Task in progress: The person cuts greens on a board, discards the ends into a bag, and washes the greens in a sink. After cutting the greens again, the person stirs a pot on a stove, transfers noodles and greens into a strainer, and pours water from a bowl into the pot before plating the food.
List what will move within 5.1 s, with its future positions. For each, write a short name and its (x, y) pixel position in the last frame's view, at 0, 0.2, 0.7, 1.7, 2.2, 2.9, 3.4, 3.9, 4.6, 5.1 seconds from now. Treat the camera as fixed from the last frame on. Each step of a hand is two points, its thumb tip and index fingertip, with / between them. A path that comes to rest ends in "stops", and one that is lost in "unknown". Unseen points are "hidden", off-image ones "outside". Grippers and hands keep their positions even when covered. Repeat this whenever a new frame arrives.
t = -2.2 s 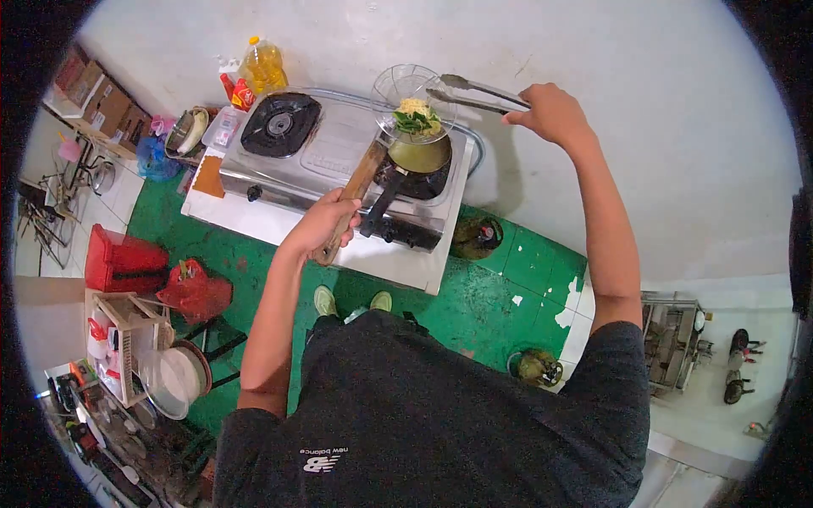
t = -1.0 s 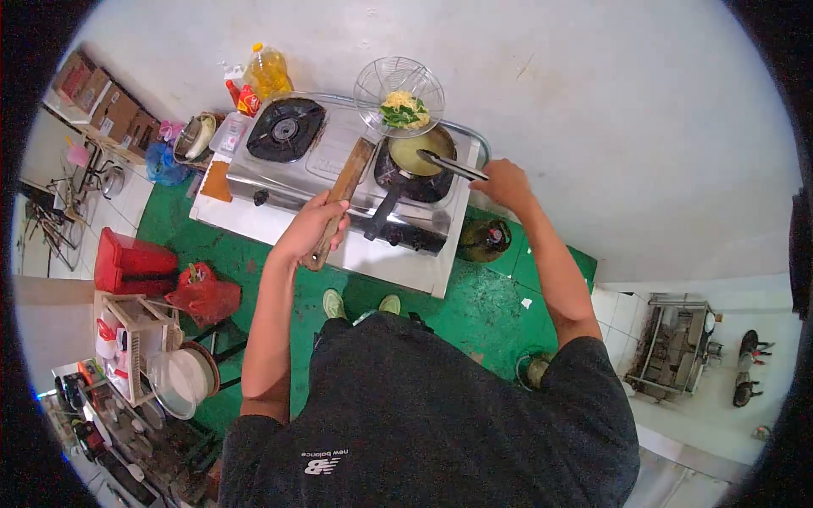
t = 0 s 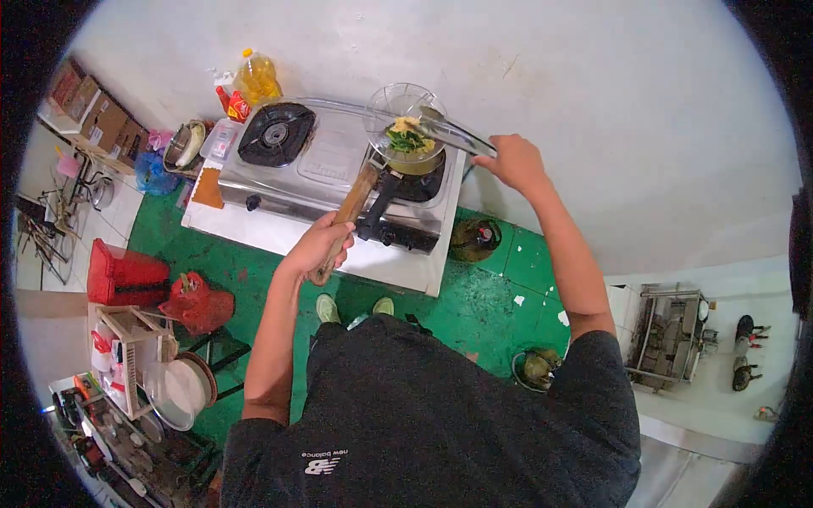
wire strainer with wooden handle: (396, 138) (396, 148) (402, 152) (403, 151) (417, 153) stops
metal tongs: (457, 136) (458, 143) (456, 150) (450, 150) (350, 121) (320, 148) (309, 155) (309, 146) (216, 159) (200, 218)
left hand: (353, 221)/(351, 221) (352, 228)/(351, 227) (351, 218)/(354, 229) (345, 220)/(328, 228) (253, 266)/(255, 267) (227, 409)/(233, 412) (254, 413)/(260, 414) (296, 450)/(299, 449) (277, 441)/(279, 440) (251, 451)/(258, 448)
right hand: (476, 157)/(498, 150) (474, 167)/(497, 163) (463, 178)/(480, 177) (458, 175)/(474, 179) (348, 158)/(375, 163) (310, 163)/(343, 167) (305, 166)/(337, 169) (313, 162)/(323, 160) (217, 181)/(223, 172) (212, 234)/(214, 226)

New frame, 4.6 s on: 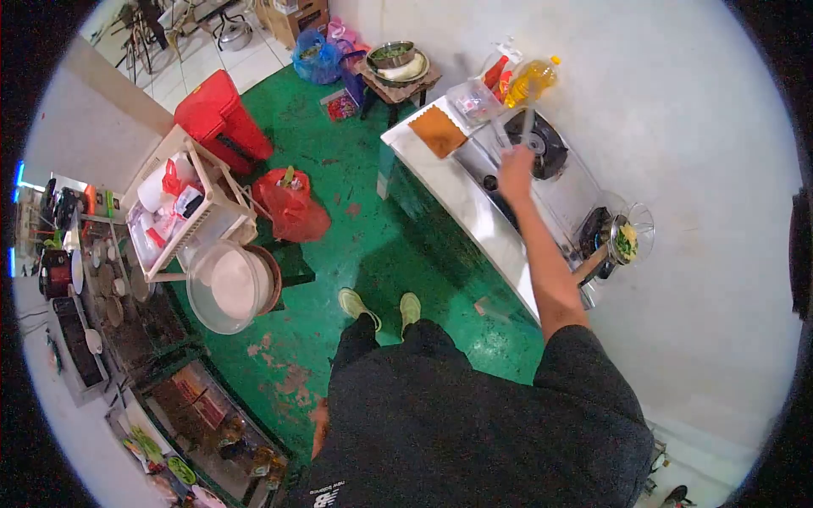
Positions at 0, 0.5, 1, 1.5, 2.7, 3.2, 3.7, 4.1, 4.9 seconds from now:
metal tongs: (518, 133) (428, 152) (435, 156) (434, 151) hidden hidden hidden hidden hidden
small white bowl: hidden hidden hidden hidden (80, 390) (85, 353) (98, 354) (237, 482) (592, 491)
left hand: (326, 395)/(326, 394) (290, 393)/(300, 393) (314, 391)/(314, 393) (325, 386)/(324, 386) (284, 454)/(294, 449) (313, 446)/(317, 445) (277, 438)/(281, 430) (316, 491)/(322, 486) (565, 434)/(564, 429)
right hand: (504, 150)/(513, 148) (432, 176)/(440, 173) (439, 184)/(450, 175) (432, 176)/(437, 172) (148, 386)/(148, 380) (91, 343)/(99, 337) (119, 337)/(112, 337) (225, 450)/(228, 446) (559, 481)/(546, 482)

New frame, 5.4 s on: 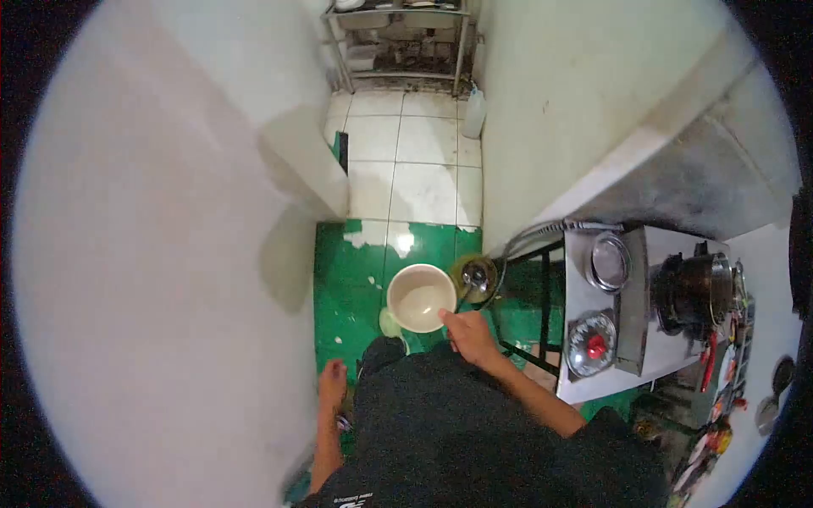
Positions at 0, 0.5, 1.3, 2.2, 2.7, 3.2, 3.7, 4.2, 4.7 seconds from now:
small white bowl: (422, 298) (438, 43) outside outside outside outside outside outside outside
left hand: (345, 362)/(341, 357) (377, 36)/(377, 36) outside outside outside outside outside stops
right hand: (443, 310)/(454, 335) (457, 90)/(459, 110) outside/(441, 7) outside outside outside outside outside outside

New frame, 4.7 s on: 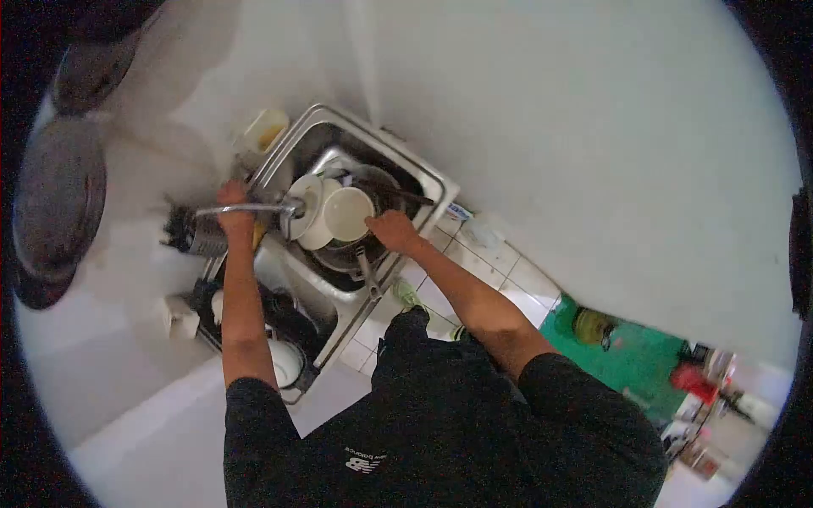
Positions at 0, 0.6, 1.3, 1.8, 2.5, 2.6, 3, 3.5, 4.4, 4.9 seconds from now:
wire strainer with wooden handle: hidden hidden hidden (688, 467) (681, 463) (681, 462) (690, 462) (707, 449) (709, 445) (710, 442)
small white bowl: (348, 213) (618, 343) (639, 452) (646, 465) (675, 459) (678, 456) (685, 459) (676, 471) stops
left hand: (239, 191)/(232, 184) (465, 355)/(458, 344) (641, 375)/(640, 369) (698, 441)/(700, 440) (693, 444)/(691, 440) (692, 442)/(692, 440) (700, 443)/(700, 440) (713, 428)/(713, 426) (715, 423)/(715, 421) (716, 421)/(715, 418)
right hand: (366, 218)/(379, 223) (618, 360)/(606, 367) (635, 459)/(628, 457) (644, 468)/(643, 466) (676, 460)/(678, 454) (680, 457)/(682, 452) (686, 461)/(688, 456) (676, 474)/(676, 471) stops

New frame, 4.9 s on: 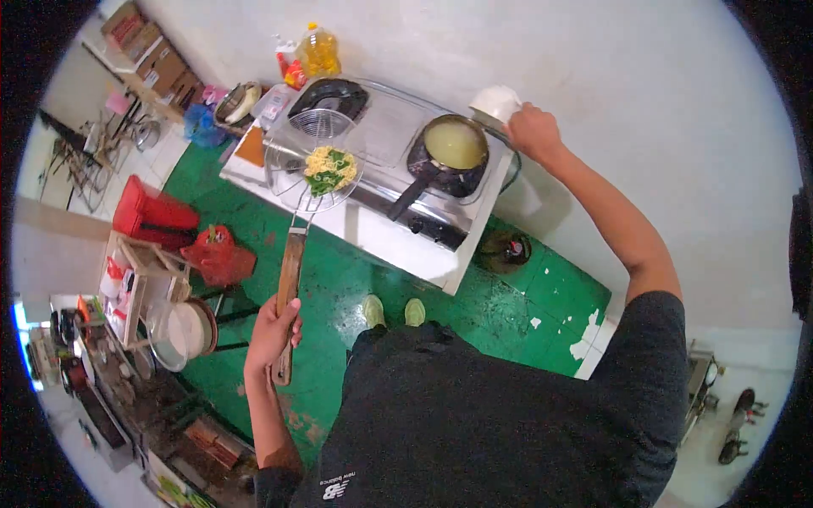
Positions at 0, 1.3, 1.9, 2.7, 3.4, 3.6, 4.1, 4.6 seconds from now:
wire strainer with wooden handle: (310, 175) (154, 371) (166, 384) (165, 376) (112, 350) (123, 324) (122, 237) (120, 246)
metal tongs: (258, 167) (258, 167) (258, 167) (258, 167) (258, 167) (254, 164) (245, 156) (237, 149)
small white bowl: (495, 108) (142, 285) (111, 288) (80, 368) (80, 368) (80, 368) hidden hidden
left hand: (297, 295)/(295, 302) (185, 386)/(191, 388) (166, 371)/(170, 372) (208, 397)/(212, 401) (158, 419)/(169, 419) (164, 382)/(174, 389) (151, 342)/(161, 351) (147, 348)/(155, 351)
right hand: (505, 123)/(521, 125) (142, 279)/(152, 280) (112, 285)/(117, 286) (145, 308)/(146, 307) (229, 220)/(243, 192) (243, 192)/(253, 152) (254, 181)/(264, 143) (254, 168)/(259, 150)

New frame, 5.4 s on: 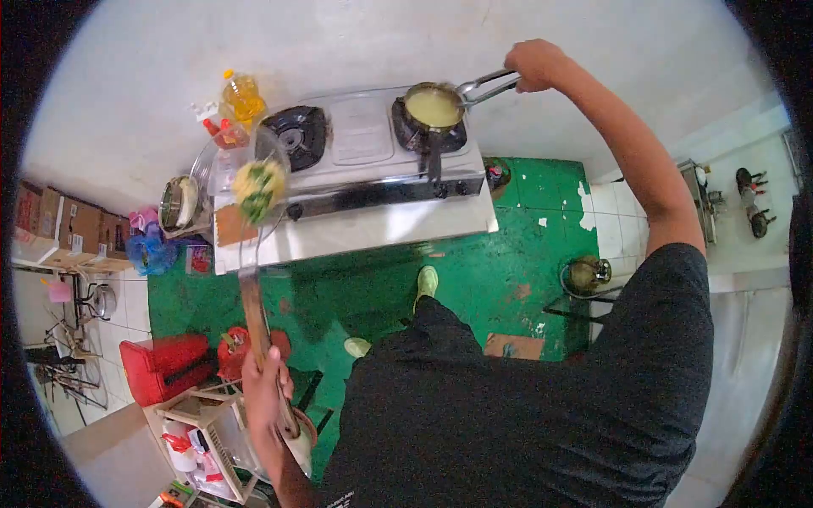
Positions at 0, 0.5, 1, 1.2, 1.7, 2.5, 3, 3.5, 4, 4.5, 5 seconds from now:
wire strainer with wooden handle: (244, 206) (386, 88) (378, 89) (378, 93) (372, 95) (378, 97) (386, 96) (400, 89) (408, 81) (399, 85) (398, 83)
metal tongs: (486, 86) (469, 80) (462, 77) (463, 77) (455, 82) (457, 65) (468, 85) (465, 86) (475, 84) (453, 95) (458, 92)
left hand: (273, 347)/(276, 354) (391, 200)/(386, 212) (378, 196)/(371, 206) (376, 199)/(370, 208) (372, 201)/(368, 209) (376, 204)/(371, 212) (382, 200)/(376, 208) (391, 188)/(385, 193) (403, 175)/(394, 185) (399, 181)/(393, 189) (391, 176)/(383, 186)
right hand: (524, 83)/(520, 68) (488, 64)/(475, 58) (473, 62)/(465, 58) (478, 60)/(468, 57) (456, 67)/(453, 66) (483, 48)/(476, 46) (490, 69)/(482, 65) (488, 73)/(483, 68) (494, 77)/(490, 69) (473, 86)/(479, 73) (482, 82)/(479, 68)

